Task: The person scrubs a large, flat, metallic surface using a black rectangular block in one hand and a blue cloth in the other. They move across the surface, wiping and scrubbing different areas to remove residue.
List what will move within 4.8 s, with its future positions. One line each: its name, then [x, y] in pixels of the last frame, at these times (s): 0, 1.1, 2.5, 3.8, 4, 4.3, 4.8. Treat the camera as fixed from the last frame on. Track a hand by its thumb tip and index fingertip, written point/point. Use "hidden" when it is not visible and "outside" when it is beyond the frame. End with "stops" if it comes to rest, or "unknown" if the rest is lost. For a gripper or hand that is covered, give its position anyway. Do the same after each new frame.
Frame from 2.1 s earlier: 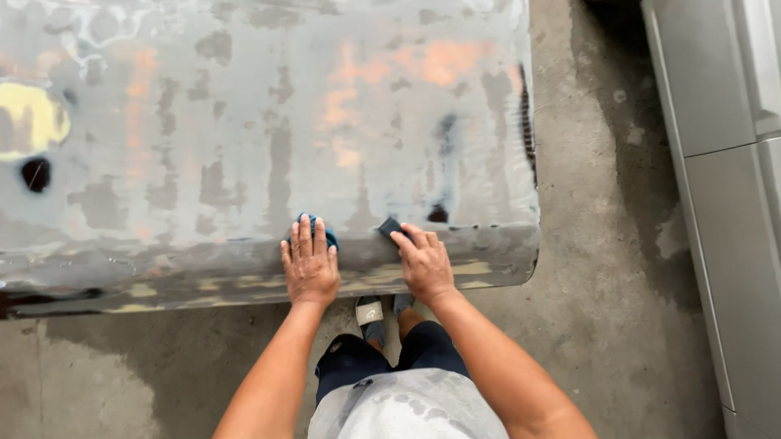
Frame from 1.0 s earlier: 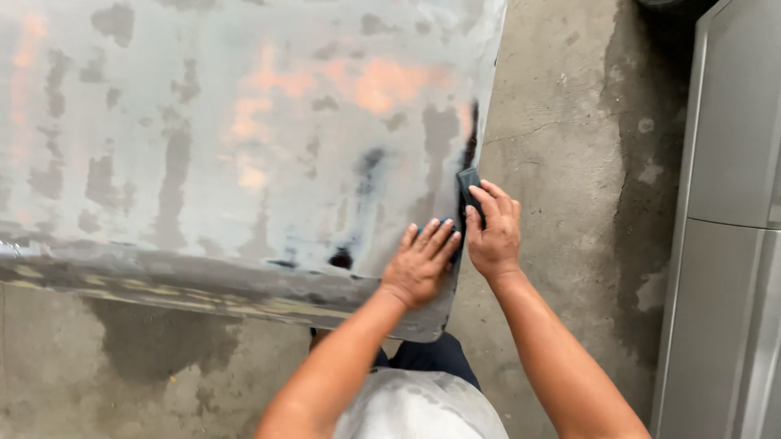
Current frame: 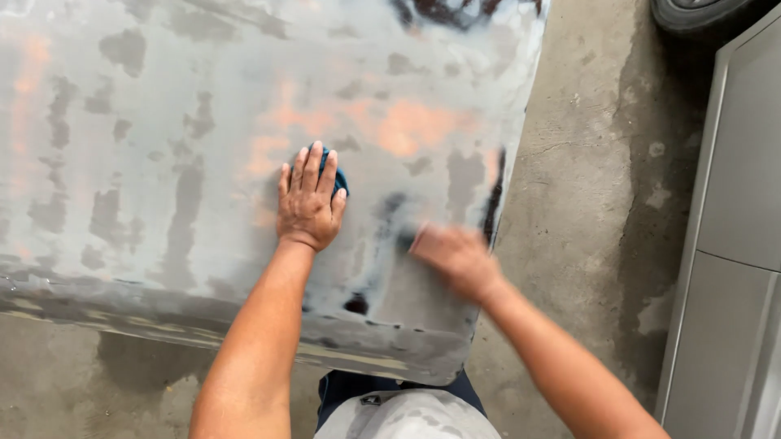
black rectangular sanding block: [412, 241] [444, 143] [376, 146] [401, 121] [490, 98] [394, 175] [351, 210]
blue cloth: [326, 174] [329, 162] [320, 151] [321, 152] [324, 158] [324, 158] [320, 153]
left hand: [342, 192]/[333, 153] [337, 179]/[332, 139] [331, 176]/[325, 134] stops
right hand: [447, 260]/[419, 246] [447, 161]/[441, 145] [404, 168]/[383, 146] [424, 144]/[406, 126] [489, 114]/[491, 97] [422, 191]/[394, 175] [380, 215]/[355, 195]

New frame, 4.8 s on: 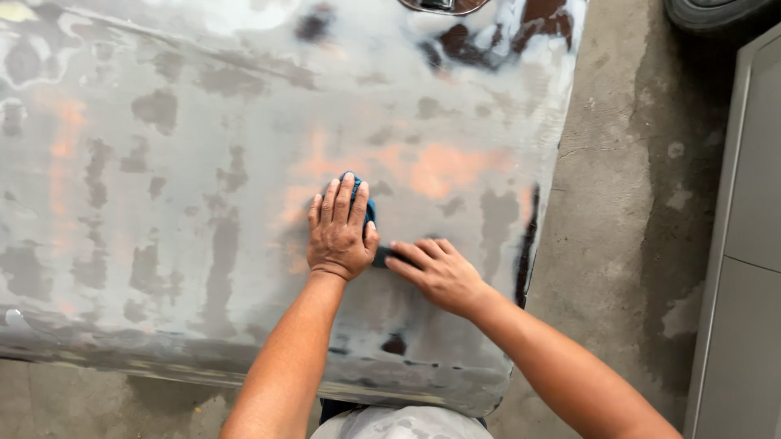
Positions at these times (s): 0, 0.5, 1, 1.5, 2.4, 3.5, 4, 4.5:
black rectangular sanding block: [390, 259] [429, 166] [498, 121] [499, 148] [387, 249] [508, 116] [458, 194] [447, 198]
right hand: [420, 262]/[395, 244] [439, 191]/[428, 167] [493, 144]/[490, 123] [503, 165]/[495, 148] [426, 247]/[396, 232] [504, 135]/[499, 116] [476, 215]/[459, 200] [475, 214]/[447, 201]

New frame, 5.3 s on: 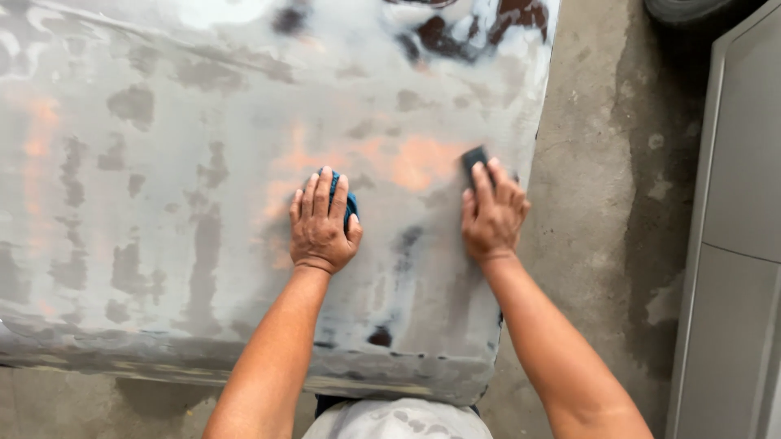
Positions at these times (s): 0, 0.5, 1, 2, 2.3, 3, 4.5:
black rectangular sanding block: [477, 171] [475, 183] [481, 177] [478, 177] [479, 174] [392, 228] [460, 163]
blue cloth: [338, 199] [390, 127] [345, 237] [394, 116] [426, 223] [404, 321] [500, 157]
left hand: [353, 218]/[342, 177] [407, 140]/[396, 98] [348, 249]/[353, 215] [413, 131]/[396, 86] [439, 240]/[442, 204] [378, 260]/[359, 225] [452, 208]/[451, 158]
right hand: [480, 187]/[490, 163] [467, 201]/[472, 176] [475, 193]/[479, 170] [473, 200]/[478, 171] [475, 195]/[481, 170] [386, 252]/[417, 213] [465, 169]/[494, 142]

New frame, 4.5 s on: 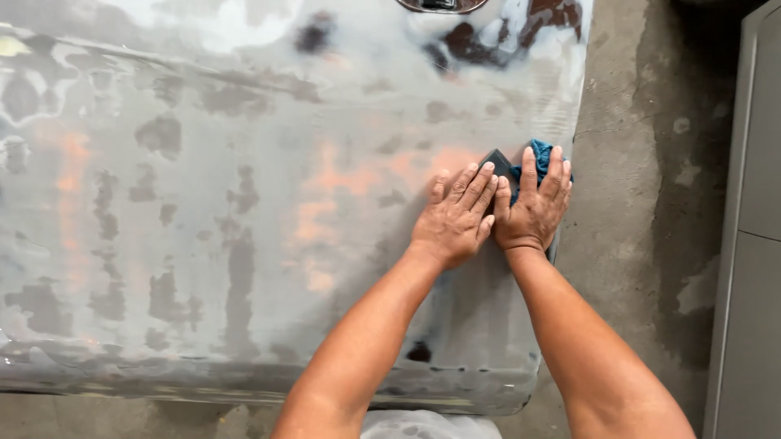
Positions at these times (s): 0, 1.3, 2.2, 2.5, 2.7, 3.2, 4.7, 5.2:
black rectangular sanding block: [494, 174] [289, 177] [342, 126] [474, 136] [298, 108] [259, 178] [344, 239] [315, 299]
left hand: [488, 221]/[484, 170] [359, 207]/[314, 175] [386, 158]/[349, 125] [470, 186]/[472, 137] [358, 134]/[314, 106] [334, 198]/[289, 173] [377, 279]/[347, 245] [357, 339]/[329, 303]
right hand: [498, 179]/[527, 150] [499, 175]/[539, 145] [503, 174]/[540, 145] [504, 173]/[538, 144] [505, 174]/[542, 145] [502, 172]/[539, 144] [496, 175]/[538, 146] [502, 168]/[553, 139]

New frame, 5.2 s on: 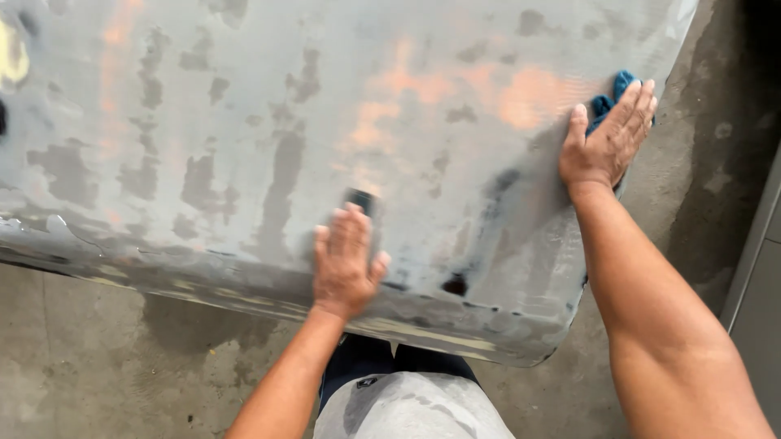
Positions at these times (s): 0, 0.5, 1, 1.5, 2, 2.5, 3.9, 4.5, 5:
black rectangular sanding block: [358, 210] [306, 206] [305, 206] [318, 190] [314, 193] [390, 163] [533, 101] [337, 2] [363, 57]
blue cloth: [611, 104] [417, 253] [406, 222] [561, 68] [363, 188] [586, 115] [584, 106] stops
left hand: [392, 260]/[371, 216] [344, 242]/[306, 209] [347, 240]/[309, 205] [355, 232]/[321, 193] [350, 231]/[316, 193] [425, 213]/[396, 165] [505, 122]/[498, 62] [393, 46]/[343, 8] [415, 103]/[376, 63]
right hand: [577, 110]/[643, 83] [416, 289]/[405, 250] [397, 263]/[403, 214] [524, 80]/[578, 42] [367, 223]/[348, 189] [556, 121]/[606, 89] [566, 114]/[603, 86] [565, 116]/[609, 85] [560, 116]/[605, 84]

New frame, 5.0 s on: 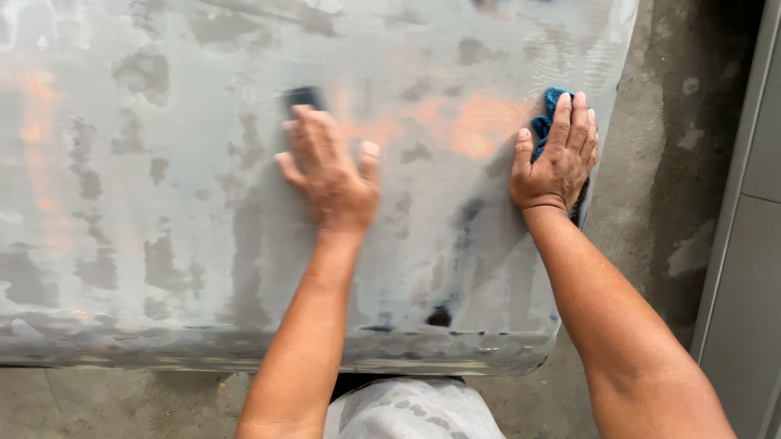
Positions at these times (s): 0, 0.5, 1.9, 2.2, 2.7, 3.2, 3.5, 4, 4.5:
black rectangular sanding block: [306, 109] [324, 142] [246, 250] [388, 279] [230, 312] [419, 284] [235, 155] [283, 64] [404, 66]
blue cloth: [552, 121] [552, 120] [549, 122] [547, 120] [320, 319] [488, 171] [481, 119] [482, 115] [484, 110]
left hand: [371, 145]/[321, 112] [376, 187]/[333, 148] [321, 264]/[275, 243] [398, 327]/[388, 286] [281, 321]/[232, 308] [426, 339]/[418, 290] [318, 189]/[269, 157] [345, 113]/[294, 70] [425, 138]/[412, 75]
right hand: [524, 134]/[567, 95] [525, 132]/[568, 95] [519, 135]/[565, 96] [514, 137]/[559, 96] [327, 344]/[307, 312] [464, 187]/[495, 146] [450, 140]/[482, 90] [456, 134]/[485, 90] [460, 130]/[488, 88]

